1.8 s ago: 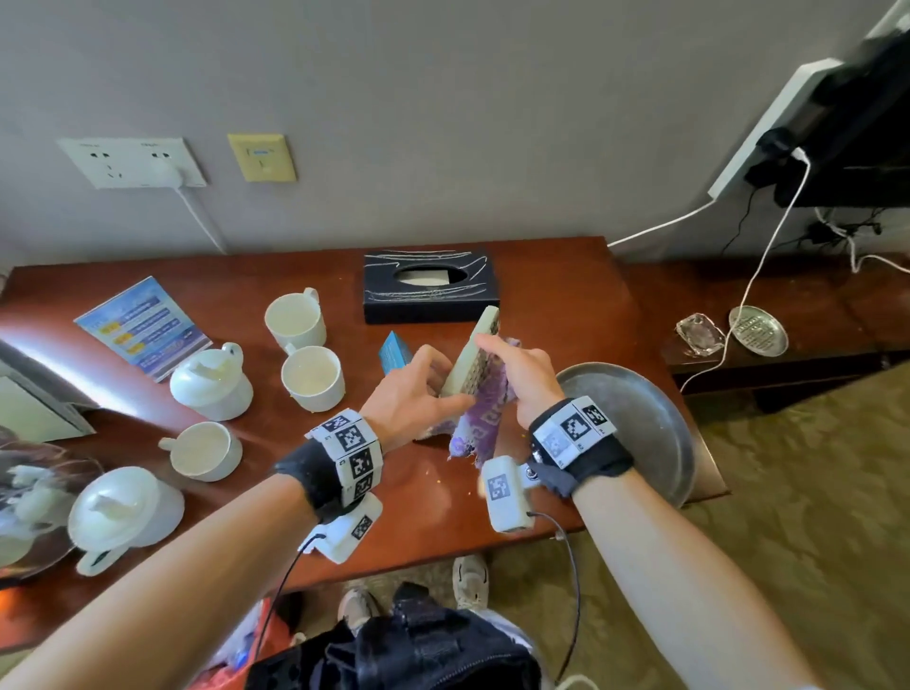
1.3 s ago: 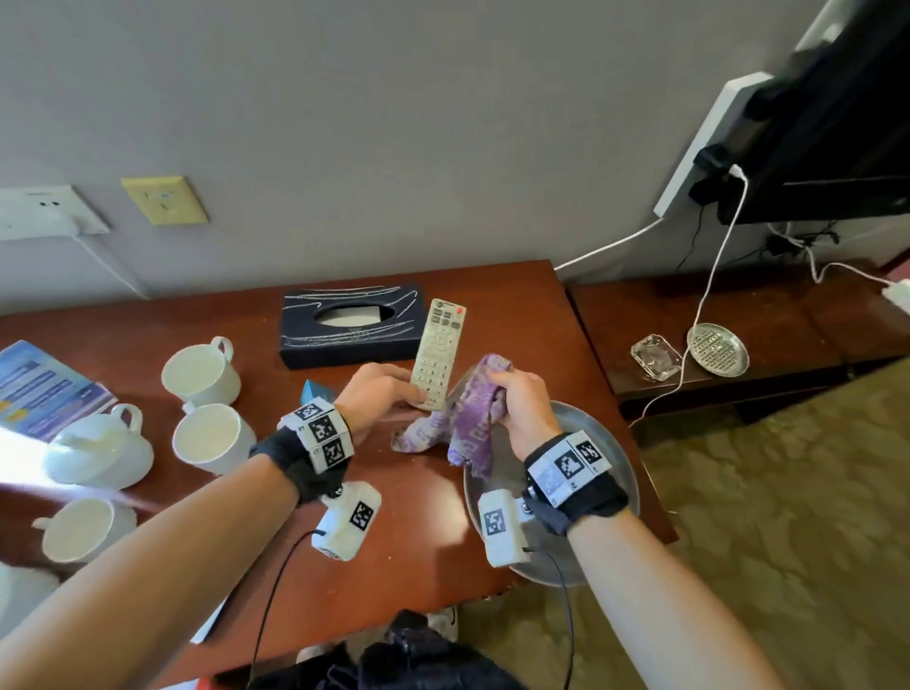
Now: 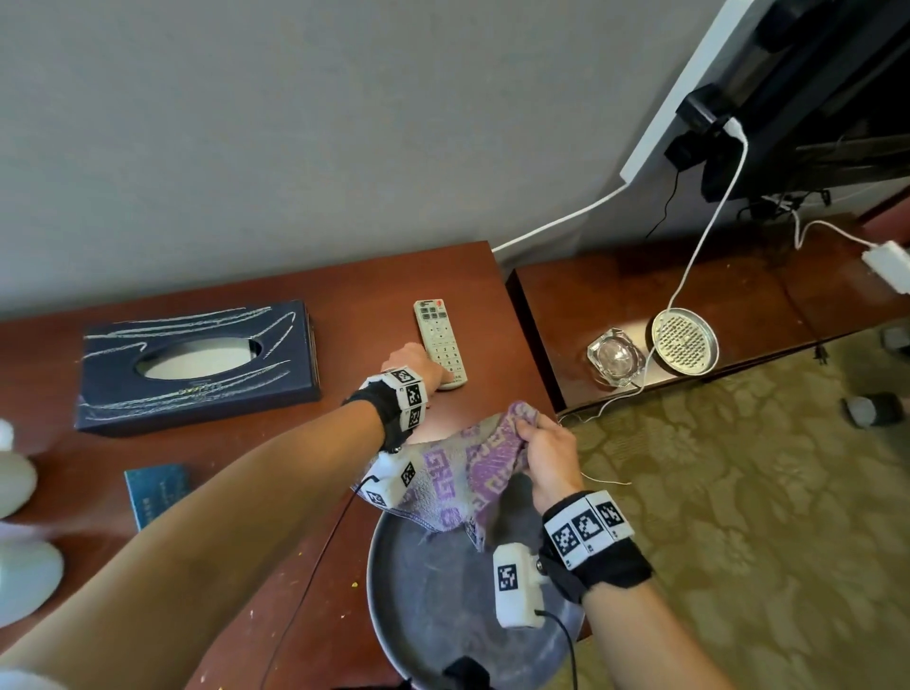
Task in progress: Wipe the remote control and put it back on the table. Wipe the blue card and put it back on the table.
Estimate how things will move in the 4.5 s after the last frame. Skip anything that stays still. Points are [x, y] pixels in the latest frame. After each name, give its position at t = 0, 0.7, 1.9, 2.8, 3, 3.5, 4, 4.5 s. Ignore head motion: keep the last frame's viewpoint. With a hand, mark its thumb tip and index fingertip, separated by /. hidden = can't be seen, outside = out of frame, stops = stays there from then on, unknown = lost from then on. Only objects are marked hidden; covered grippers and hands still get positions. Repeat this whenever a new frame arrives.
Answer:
purple patterned cloth: [462, 474] [430, 479] outside outside outside outside outside outside
left hand: [453, 377]/[432, 376] [418, 368]/[394, 351] outside outside outside outside outside outside
right hand: [517, 428]/[505, 416] [471, 415]/[456, 411] outside outside outside outside outside outside

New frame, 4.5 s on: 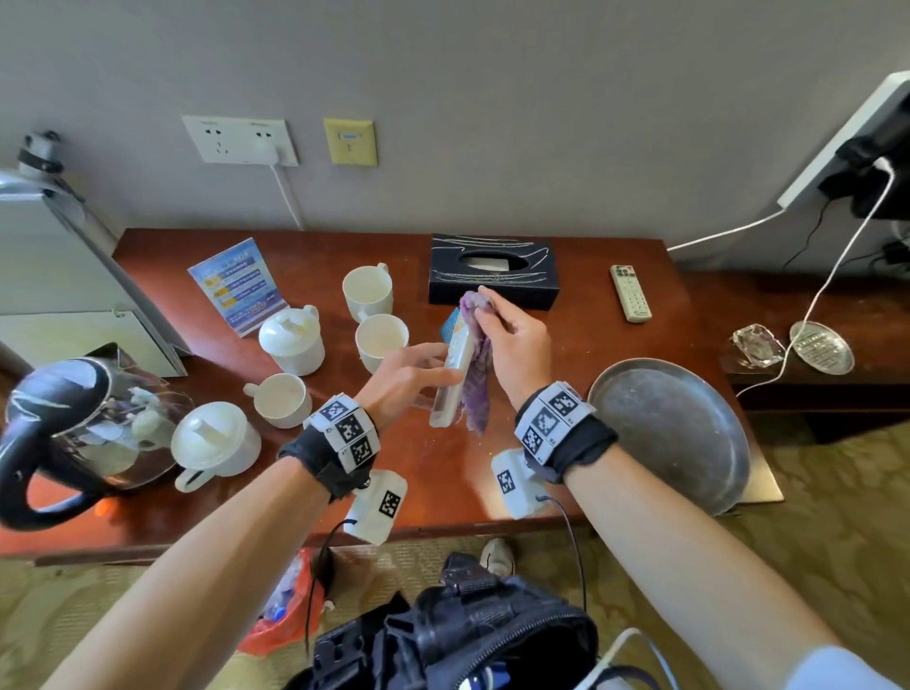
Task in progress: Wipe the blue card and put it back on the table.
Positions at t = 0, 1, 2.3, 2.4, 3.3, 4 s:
white remote control with display: [454, 370] [430, 387] [437, 392] [440, 395] [453, 383] [447, 377]
purple patterned cloth: [476, 361] [442, 406] [456, 405] [468, 390] [482, 405] [475, 432]
left hand: [458, 374]/[466, 353] [435, 396]/[442, 392] [448, 402]/[444, 389] [453, 407]/[450, 389] [445, 400]/[449, 352] [439, 397]/[447, 355]
right hand: [482, 309]/[480, 288] [449, 369]/[445, 351] [457, 368]/[453, 343] [467, 340]/[467, 314] [479, 372]/[475, 346] [473, 380]/[462, 361]

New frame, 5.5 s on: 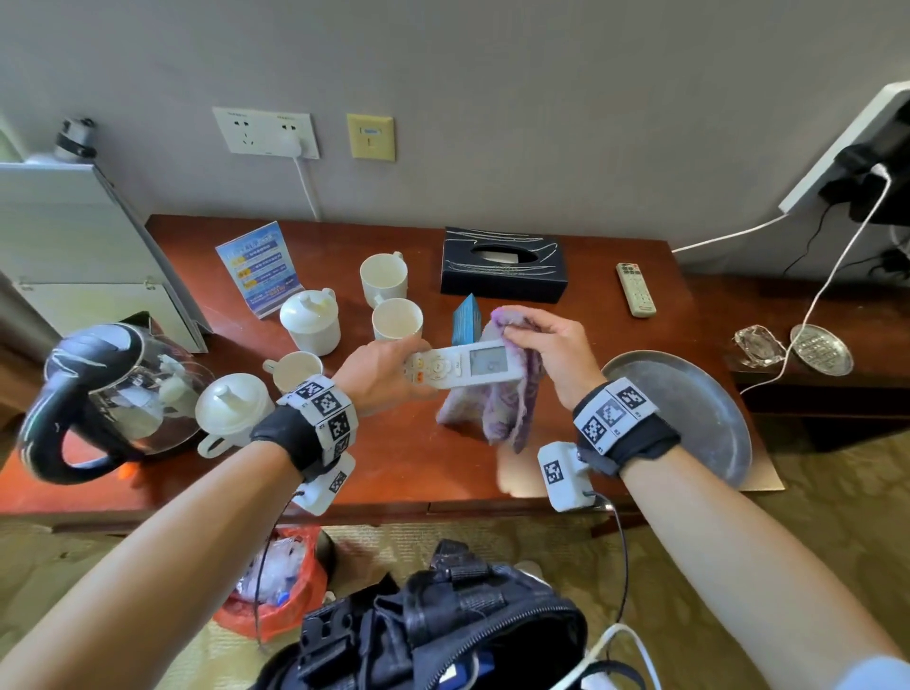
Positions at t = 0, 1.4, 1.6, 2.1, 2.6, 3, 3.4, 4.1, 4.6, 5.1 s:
white remote control with display: [464, 366] [443, 322] [446, 333] [445, 333] [446, 344] [451, 356] [451, 362] [451, 369] [451, 376] [462, 360]
purple patterned cloth: [503, 393] [458, 357] [473, 326] [470, 356] [492, 358] [482, 378] [482, 385] [484, 390] [497, 401] [505, 381]
left hand: [437, 387]/[431, 353] [445, 352]/[444, 357] [447, 363]/[449, 371] [440, 376]/[429, 360] [441, 378]/[428, 341] [443, 386]/[430, 348] [440, 388]/[431, 348] [450, 393]/[442, 354] [446, 399]/[447, 353] [460, 388]/[452, 346]
right hand: [507, 337]/[498, 316] [457, 321]/[455, 303] [472, 301]/[473, 285] [499, 292]/[492, 282] [493, 315]/[492, 299] [489, 332]/[483, 318] [482, 364]/[473, 348] [482, 360]/[478, 337] [501, 345]/[506, 334] [513, 329]/[510, 337]

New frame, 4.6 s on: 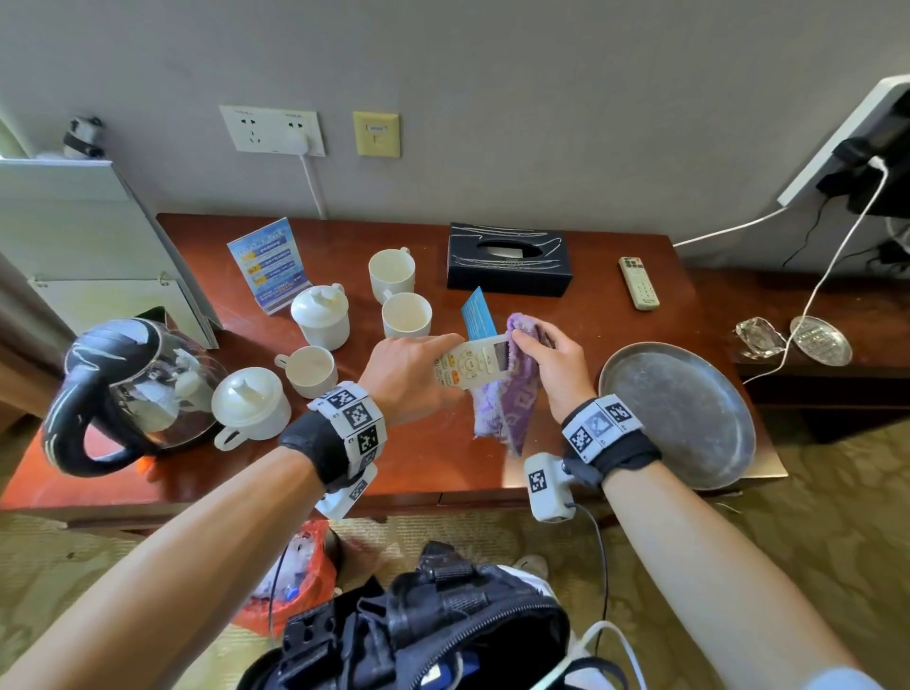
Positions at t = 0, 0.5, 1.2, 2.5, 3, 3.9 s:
white remote control with display: [466, 364] [476, 349] [542, 326] [614, 289] stops
purple patterned cloth: [509, 390] [517, 370] [549, 355] [665, 347] [663, 355] [680, 337]
left hand: [462, 388]/[460, 343] [475, 376]/[465, 336] [542, 359]/[529, 357] [631, 304]/[604, 300] [630, 299]/[588, 291] [632, 294]/[596, 286]
right hand: [513, 335]/[517, 325] [525, 319]/[522, 327] [568, 303]/[549, 305] [691, 310]/[687, 316] [687, 318]/[683, 330] [705, 298]/[699, 308]

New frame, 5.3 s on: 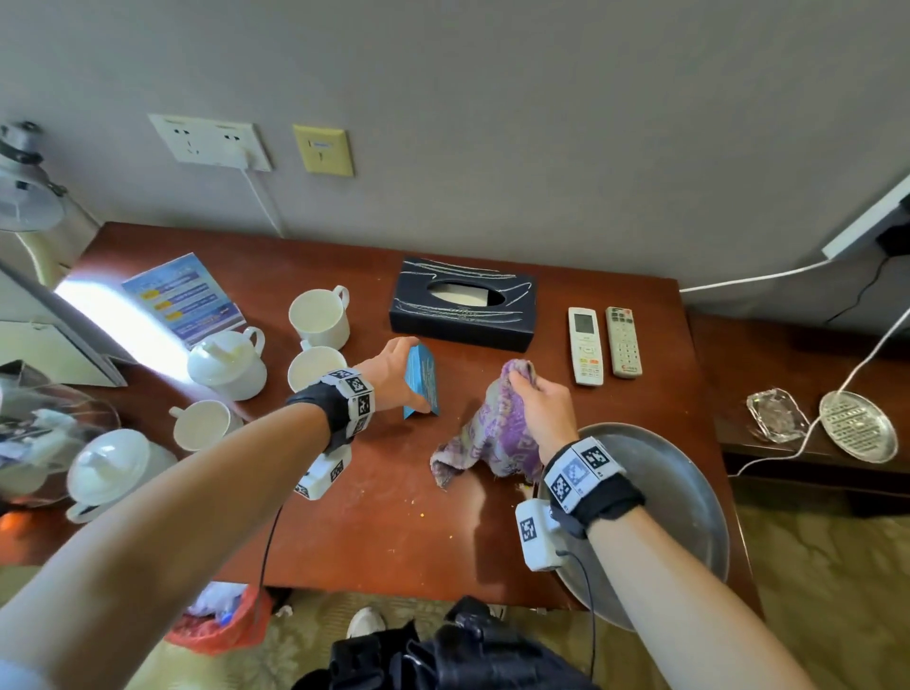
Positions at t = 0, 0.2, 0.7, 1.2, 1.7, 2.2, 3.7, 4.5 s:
purple patterned cloth: [493, 430] [496, 431] [496, 433] [504, 396] [460, 406] [442, 407] [489, 366] [465, 395]
small blue card: [421, 378] [424, 378] [425, 380] [466, 381] [448, 368] [451, 352] [470, 330] [471, 335]
left hand: [430, 406]/[414, 339] [433, 405]/[417, 334] [438, 405]/[415, 332] [462, 408]/[448, 334] [440, 344]/[452, 338] [424, 332]/[459, 338] [430, 315]/[466, 316] [444, 310]/[484, 316]
right hand: [510, 370]/[501, 383] [505, 368]/[499, 393] [511, 381]/[508, 388] [491, 356]/[487, 336] [463, 353]/[462, 328] [439, 363]/[445, 332] [455, 386]/[438, 359] [480, 355]/[477, 309]

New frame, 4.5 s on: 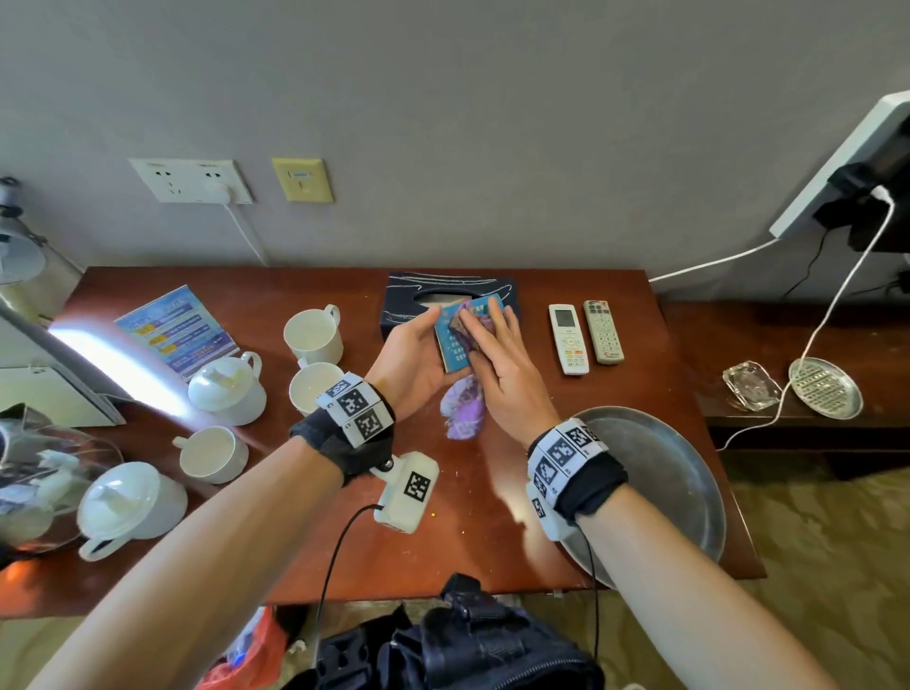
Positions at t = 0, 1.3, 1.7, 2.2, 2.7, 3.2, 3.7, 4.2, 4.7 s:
purple patterned cloth: [465, 387] [526, 361] [492, 405] [469, 441] [477, 381] [445, 408] [447, 399] [460, 421] [470, 414]
small blue card: [464, 333] [472, 348] [455, 379] [428, 398] [436, 360] [411, 361] [418, 381] [429, 380] [446, 390]
left hand: [437, 310]/[475, 313] [430, 321]/[462, 318] [418, 338]/[453, 349] [408, 346]/[435, 356] [425, 348]/[423, 359] [428, 346]/[398, 343] [412, 345]/[444, 350] [419, 341]/[450, 351] [440, 353]/[467, 354]
right hand: [475, 349]/[467, 306] [557, 305]/[549, 289] [498, 346]/[511, 314] [464, 388]/[459, 383] [464, 358]/[470, 364] [440, 395]/[437, 395] [437, 341]/[436, 322] [444, 336]/[446, 310] [467, 333]/[467, 302]

